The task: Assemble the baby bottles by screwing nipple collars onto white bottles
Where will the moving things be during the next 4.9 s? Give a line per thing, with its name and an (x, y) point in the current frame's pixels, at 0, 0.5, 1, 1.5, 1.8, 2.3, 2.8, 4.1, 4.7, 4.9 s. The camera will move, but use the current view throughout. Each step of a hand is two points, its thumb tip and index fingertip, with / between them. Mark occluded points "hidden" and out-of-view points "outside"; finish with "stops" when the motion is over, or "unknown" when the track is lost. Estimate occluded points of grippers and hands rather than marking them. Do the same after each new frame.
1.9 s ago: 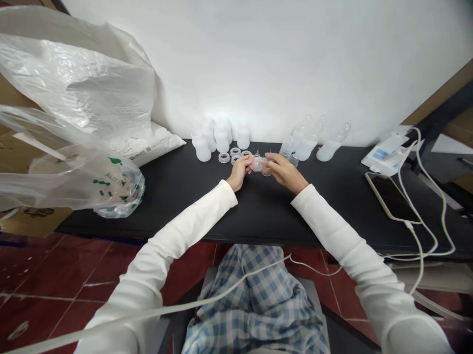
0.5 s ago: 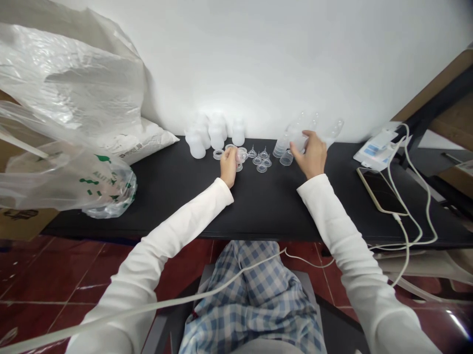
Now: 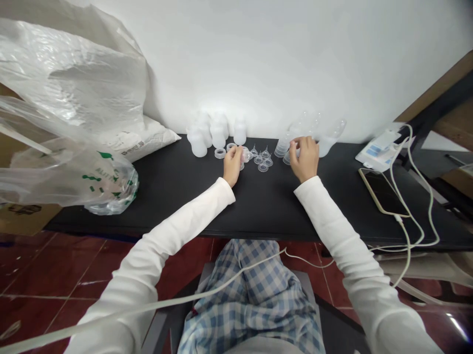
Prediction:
white baby bottle: (325, 146) (325, 146) (325, 146) (325, 146) (325, 146) (321, 146) (319, 147) (252, 156) (244, 153) (242, 154)
white screw collar: (242, 154) (256, 158) (234, 151) (246, 160) (249, 161) (249, 161) hidden hidden hidden hidden
clear silicone nipple: (248, 154) (262, 159) (260, 157) (278, 158) stops
clear bottle cap: (339, 127) (339, 127) (339, 127) (339, 127) (339, 127) (338, 128) (337, 128) (278, 155) (272, 155) (269, 156)
white screw collar: (333, 135) (333, 135) (333, 135) (333, 135) (333, 135) (332, 135) (332, 136) (270, 155) (260, 153) (260, 155)
left hand: (243, 143)/(238, 158) (260, 154)/(254, 163) (239, 139)/(232, 155) (256, 161)/(248, 163) (255, 156)/(254, 160) (255, 156)/(250, 158) (250, 161)/(250, 155) (253, 153)/(247, 145) (230, 135)/(233, 149) (229, 133)/(233, 149)
right hand: (289, 144)/(289, 144) (260, 161)/(264, 165) (266, 161)/(257, 163) (281, 158)/(275, 157) (280, 155)/(275, 150) (324, 136)/(340, 117) (325, 139)/(340, 126) (289, 143)/(280, 155) (265, 160)/(263, 151) (264, 165)/(259, 164)

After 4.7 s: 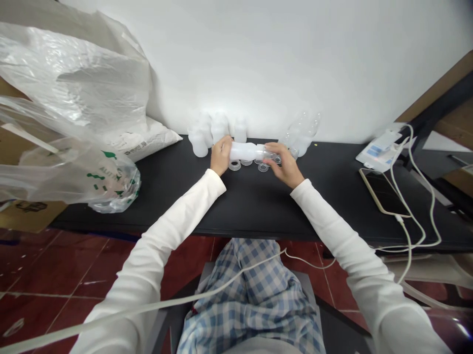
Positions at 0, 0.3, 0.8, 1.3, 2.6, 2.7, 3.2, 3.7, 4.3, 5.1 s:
white baby bottle: (242, 151) (241, 153) (245, 155) hidden (215, 143) (217, 144) (225, 149) (232, 148) (236, 155) (240, 157)
clear bottle cap: (271, 154) (268, 155) (272, 160) (271, 153) (299, 165) (301, 164) (320, 138) (300, 149) (290, 153) (290, 153)
white screw collar: (259, 152) (259, 154) (264, 159) hidden (226, 132) (231, 135) (242, 146) (249, 147) (255, 158) (261, 158)
clear silicone nipple: (267, 153) hidden hidden hidden (231, 129) (238, 132) (250, 145) (258, 146) (262, 159) hidden
left hand: (230, 135)/(233, 149) (229, 133)/(233, 149) (237, 149)/(237, 142) unknown
right hand: (265, 160)/(263, 151) (263, 164)/(259, 164) (273, 152)/(267, 157) (265, 161)/(266, 150) (295, 165)/(301, 159) (298, 164)/(303, 156) (308, 144)/(319, 132) (293, 152)/(296, 140) (261, 158)/(262, 166) (262, 156)/(262, 157)

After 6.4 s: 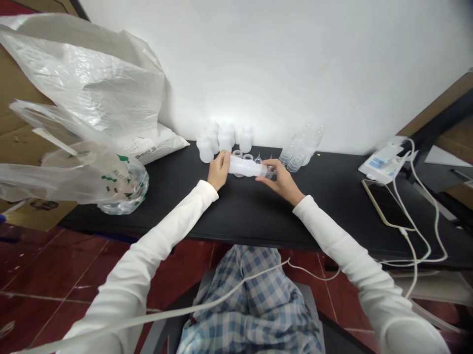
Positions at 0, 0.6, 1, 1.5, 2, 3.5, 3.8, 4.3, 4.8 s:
white baby bottle: (242, 167) (210, 149) (212, 154) stops
white screw collar: (263, 171) (275, 166) (275, 169) (274, 170) (263, 168) (222, 168) (224, 168) stops
clear silicone nipple: (270, 172) (281, 168) (281, 169) (274, 168) (268, 168) (273, 150) (273, 157) stops
clear bottle cap: hidden hidden hidden hidden hidden hidden hidden (320, 130) (323, 144)
left hand: (227, 152)/(231, 160) (222, 159)/(207, 152) (219, 166)/(205, 158) (225, 165)/(216, 162) (260, 164)/(266, 167) (226, 174)/(216, 169) (224, 174)/(219, 167) (225, 173)/(216, 165) (230, 171)/(227, 165)
right hand: (258, 177)/(261, 165) (269, 171)/(273, 158) (272, 168)/(274, 165) (278, 161)/(274, 169) (268, 157)/(269, 157) (272, 150)/(271, 147) (270, 158)/(271, 157) (311, 126)/(310, 127) (312, 141)/(316, 136)

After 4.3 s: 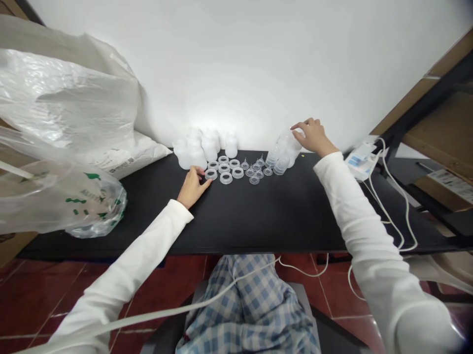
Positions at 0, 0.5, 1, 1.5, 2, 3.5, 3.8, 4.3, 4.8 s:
white baby bottle: (293, 154) (296, 159) (263, 156) (249, 169) (232, 165) (232, 164) (233, 167) (233, 168) (238, 171)
clear bottle cap: (302, 133) (306, 146) (293, 154) (276, 169) (260, 167) (271, 159) stops
white screw collar: hidden hidden (286, 154) (269, 169) (247, 164) (248, 165) (254, 168) (253, 171) (256, 173)
left hand: (212, 180)/(202, 173) (217, 178)/(213, 172) (270, 180)/(259, 160) (252, 163)/(245, 164) (223, 149)/(224, 161) (220, 152)/(224, 156) (228, 163)/(228, 157) (230, 158)/(231, 160) (232, 153)/(234, 166)
right hand: (293, 129)/(293, 129) (295, 144)/(299, 138) (302, 142)/(290, 146) (279, 156)/(273, 166) (263, 173)/(254, 176) (273, 163)/(268, 162) (258, 168)/(259, 175) (258, 169)/(256, 170) (257, 176)/(249, 173)

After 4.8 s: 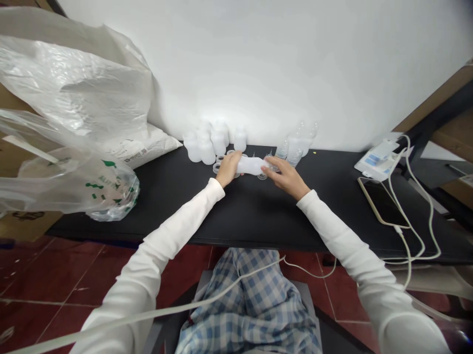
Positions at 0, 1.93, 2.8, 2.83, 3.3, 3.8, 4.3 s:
white baby bottle: (247, 165) hidden (246, 143) stops
white screw collar: (265, 168) (277, 163) (267, 167) (267, 168) (260, 166) (240, 161) (233, 164)
clear silicone nipple: hidden (283, 165) (272, 163) (272, 165) (264, 168) (258, 180) (258, 180)
right hand: (265, 171)/(257, 168) (270, 166)/(274, 157) (272, 157)/(274, 164) (272, 157)/(273, 165) (263, 163)/(267, 173) (272, 167)/(270, 163) (272, 178)/(258, 169)

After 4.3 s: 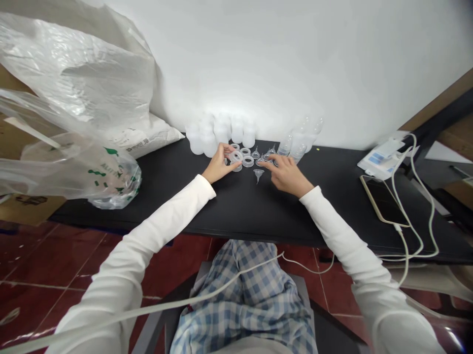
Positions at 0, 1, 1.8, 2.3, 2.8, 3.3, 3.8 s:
white baby bottle: (307, 144) (307, 144) (309, 142) (281, 149) (255, 161) (239, 158) (242, 158)
white screw collar: (235, 157) (250, 173) stops
capped nipple collar: (317, 126) (317, 126) (318, 124) (316, 131) (279, 156) (262, 159) (267, 160)
left hand: (241, 163)/(233, 150) (250, 178)/(252, 170) (251, 172)/(253, 165) (278, 172)/(269, 143) (256, 152)/(253, 154) (236, 140)/(237, 150) (235, 140)/(239, 150)
right hand: (274, 173)/(260, 164) (262, 173)/(264, 169) (311, 125)/(313, 119) (320, 110)/(322, 125) (286, 141)/(284, 155) (267, 166)/(255, 168) (275, 156)/(268, 158)

